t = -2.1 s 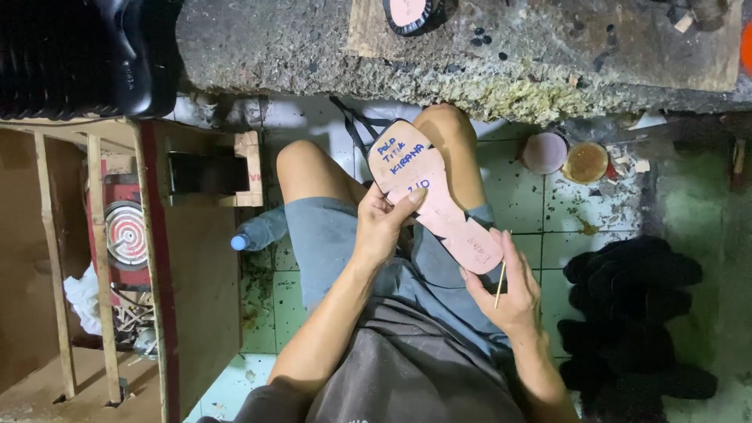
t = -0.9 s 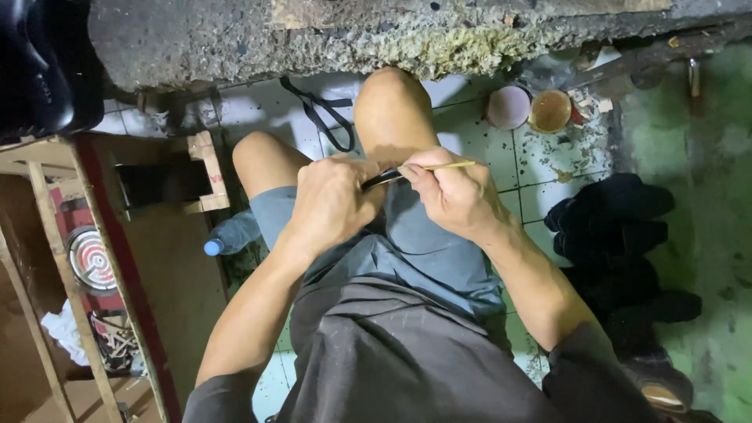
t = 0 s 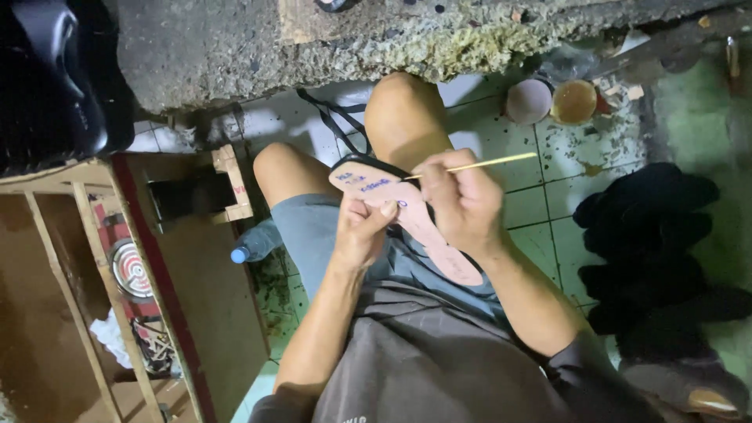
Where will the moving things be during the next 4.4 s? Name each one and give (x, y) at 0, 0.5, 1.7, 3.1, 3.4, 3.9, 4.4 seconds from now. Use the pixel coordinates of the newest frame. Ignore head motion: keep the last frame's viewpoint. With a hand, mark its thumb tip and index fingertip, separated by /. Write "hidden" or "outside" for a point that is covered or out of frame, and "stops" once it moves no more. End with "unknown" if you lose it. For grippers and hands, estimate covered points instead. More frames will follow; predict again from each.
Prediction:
pink cardboard sole template: (408, 215) (403, 215) (372, 181) (372, 181) (371, 178) (400, 173) (401, 172)
thin yellow marking stick: (472, 166) (460, 164) hidden (449, 225) (444, 221) (426, 230) (423, 228)
black sandal sole: (411, 200) (402, 194) (373, 169) (378, 198) (378, 197) (404, 192) (404, 191)
left hand: (393, 203)/(386, 180) (392, 207)/(391, 186) (349, 193)/(331, 185) (344, 193)/(328, 180) (341, 193)/(326, 180) (366, 187)/(349, 179) (368, 186)/(345, 178)
right hand: (431, 162)/(421, 167) (426, 160)/(419, 170) (477, 179)/(475, 161) (422, 203)/(431, 216) (424, 196)/(429, 212) (398, 209)/(410, 222) (394, 208)/(404, 221)

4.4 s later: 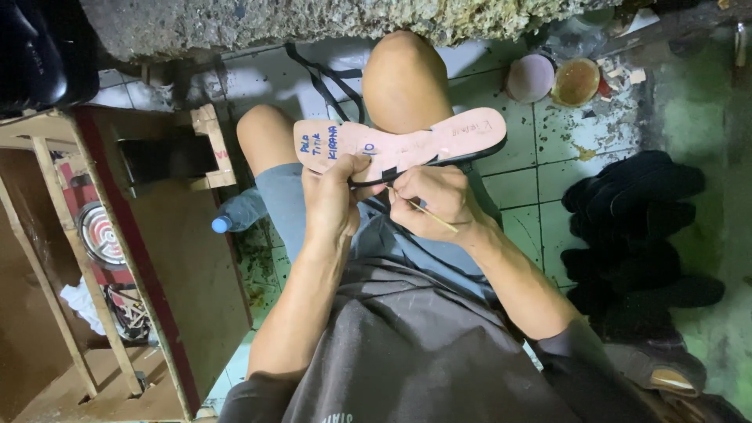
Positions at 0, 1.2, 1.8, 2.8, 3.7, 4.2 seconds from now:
pink cardboard sole template: (399, 147) (430, 93) (444, 139) (443, 133) (401, 153) (393, 154)
thin yellow marking stick: (424, 209) (478, 198) (476, 203) (470, 204) (465, 224) (461, 235)
black sandal sole: (402, 168) outside outside outside hidden hidden
black sandal sole: hidden hidden outside outside (398, 152) (396, 154)
left hand: (364, 161)/(339, 150) outside outside outside (392, 170)/(375, 126) (377, 142)/(371, 125)
right hand: (394, 186)/(404, 200) (438, 187)/(457, 138) (434, 190)/(433, 163) (440, 180)/(433, 183) (417, 183)/(415, 142) (430, 231)/(466, 183)

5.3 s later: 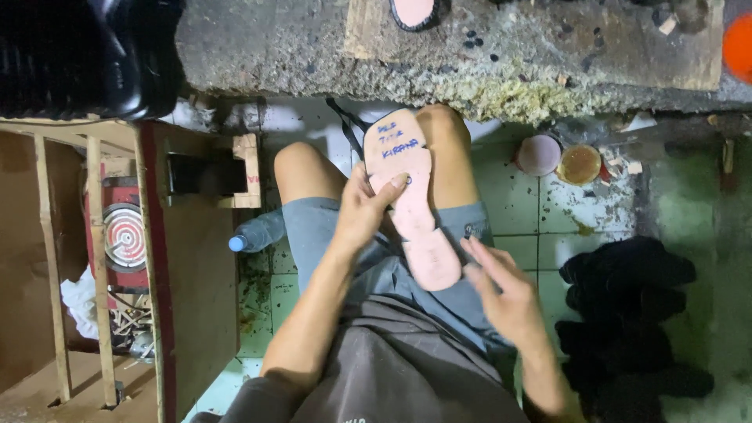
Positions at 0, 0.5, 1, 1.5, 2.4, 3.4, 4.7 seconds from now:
pink cardboard sole template: (412, 202) (421, 213) (426, 213) (420, 247) (402, 207) (394, 202) (396, 194)
thin yellow marking stick: (472, 249) (494, 224) (480, 209) (504, 217) hidden (542, 216) (461, 245)
black sandal sole: (411, 203) (430, 205) (424, 207) (425, 228) (412, 201) (400, 189) (397, 212)
left hand: (401, 180)/(389, 161) (415, 216)/(405, 220) (418, 217)/(412, 220) (414, 233)/(407, 214) (374, 186)/(368, 174) (374, 202)/(362, 188) (365, 196)/(354, 187)
right hand: (470, 276)/(474, 240) (460, 211)/(452, 209) (459, 198)/(454, 203) (465, 206)/(454, 208) (444, 253)/(455, 210) (515, 201)/(508, 191) (444, 221)/(451, 237)

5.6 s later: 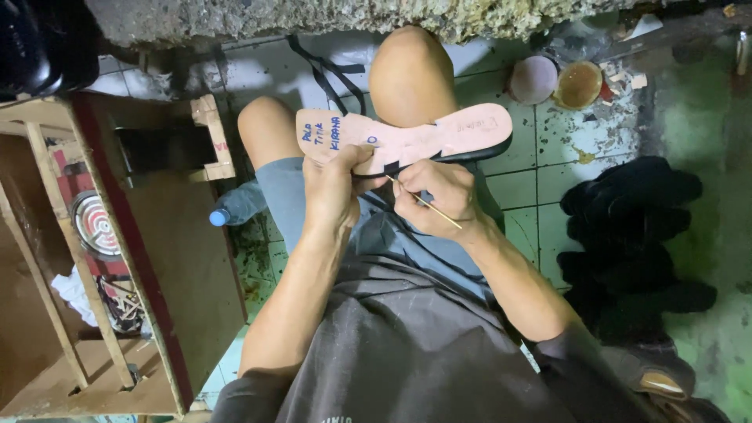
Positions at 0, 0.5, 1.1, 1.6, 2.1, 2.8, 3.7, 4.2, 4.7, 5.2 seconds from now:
pink cardboard sole template: (403, 140) (405, 141) (414, 85) (441, 90) (432, 100) (487, 107) (427, 138) (398, 150) (398, 148) (387, 152)
thin yellow marking stick: (425, 203) (428, 205) (455, 195) (468, 198) (466, 194) hidden (473, 193) (462, 236) (461, 233) hidden
black sandal sole: (407, 161) (408, 162) (396, 171) outside outside outside hidden hidden hidden hidden
black sandal sole: hidden hidden hidden hidden outside outside (401, 138) (398, 154) (397, 151) (384, 154)
left hand: (367, 149)/(353, 145) (369, 150)/(354, 146) (403, 166)/(384, 127) outside (48, 11)/outside outside (405, 192)/(378, 126) (383, 130)/(370, 130) (380, 124)/(373, 126) (366, 118)/(358, 121)
right hand: (399, 178)/(408, 194) (398, 182)/(406, 196) (404, 188)/(439, 132) (426, 195)/(459, 139) (428, 195)/(456, 141) (458, 169)/(468, 148) (435, 181)/(448, 135) (432, 225)/(470, 177) (430, 221)/(468, 178) (453, 226)/(454, 196)

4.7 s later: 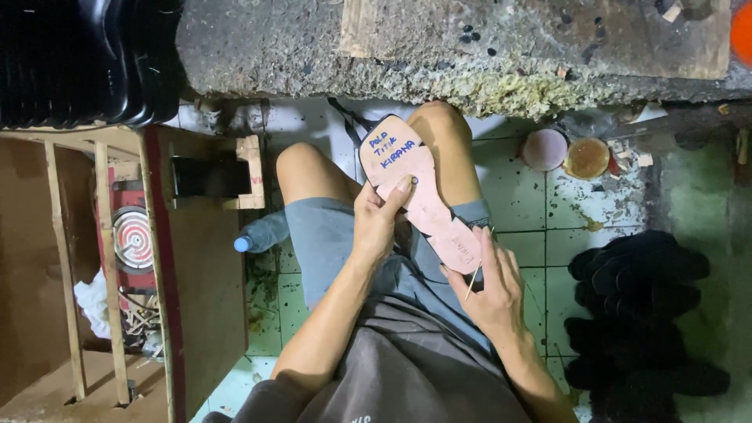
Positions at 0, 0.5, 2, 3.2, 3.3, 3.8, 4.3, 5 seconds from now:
pink cardboard sole template: (422, 196) (411, 198) (429, 228) (408, 200) (425, 200) (404, 203) (397, 201) (396, 203)
thin yellow marking stick: (474, 278) hidden (533, 233) (554, 231) (555, 231) (517, 227) (555, 205) (469, 173)
black sandal sole: (422, 199) (410, 200) (436, 224) (414, 196) (428, 196) (406, 204) (407, 189) (404, 189)
left hand: (409, 174)/(401, 175) (396, 168)/(389, 169) (424, 213)/(411, 193) (378, 186)/(360, 173) (396, 198)/(368, 184) (379, 204)/(365, 196) (372, 198)/(361, 187) (379, 201)/(374, 193)
right hand: (445, 264)/(482, 228) (466, 271)/(468, 244) (493, 214)/(487, 199) (476, 234)/(483, 201) (503, 205)/(528, 188) (485, 202)/(499, 192) (509, 187)/(506, 184) (450, 190)/(452, 195)

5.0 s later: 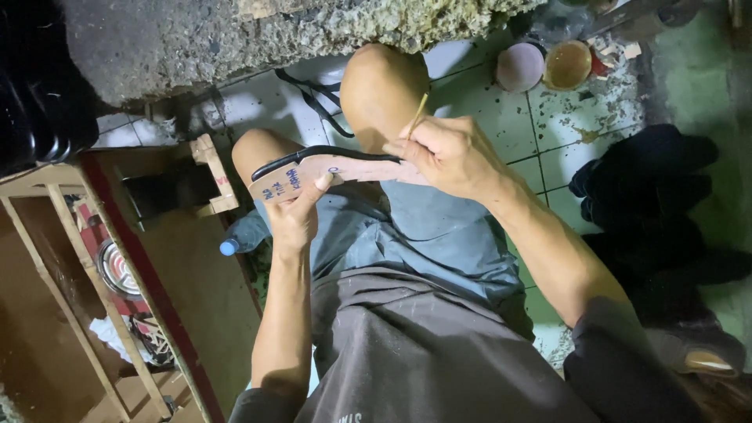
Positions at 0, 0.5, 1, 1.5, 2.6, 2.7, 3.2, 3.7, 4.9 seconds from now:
pink cardboard sole template: (350, 172) (355, 168) (353, 164) (384, 155) (336, 177) (325, 179) (332, 170) (339, 166) (337, 184)
thin yellow marking stick: (416, 119) (442, 207) (425, 205) (407, 213) (449, 170) (451, 169) (449, 154) (475, 174) (469, 190)
black sandal sole: (350, 155) (361, 187) (359, 185) (390, 175) (338, 160) (326, 161) (332, 158) (335, 146) (338, 165)
left hand: (332, 174)/(324, 166) (322, 178)/(311, 175) (320, 176)/(308, 174) (348, 169)/(334, 168) (308, 183)/(291, 171) (296, 182)/(275, 168) (298, 184)/(288, 165) (278, 189)/(201, 196) (251, 190)/(220, 174)
right hand: (400, 143)/(405, 148) (411, 191)/(414, 195) (403, 182)/(412, 198) (376, 193)/(389, 206) (419, 186)/(413, 147) (414, 178)/(420, 134) (409, 154)/(425, 122) (451, 149)/(464, 125) (434, 171)/(460, 151)

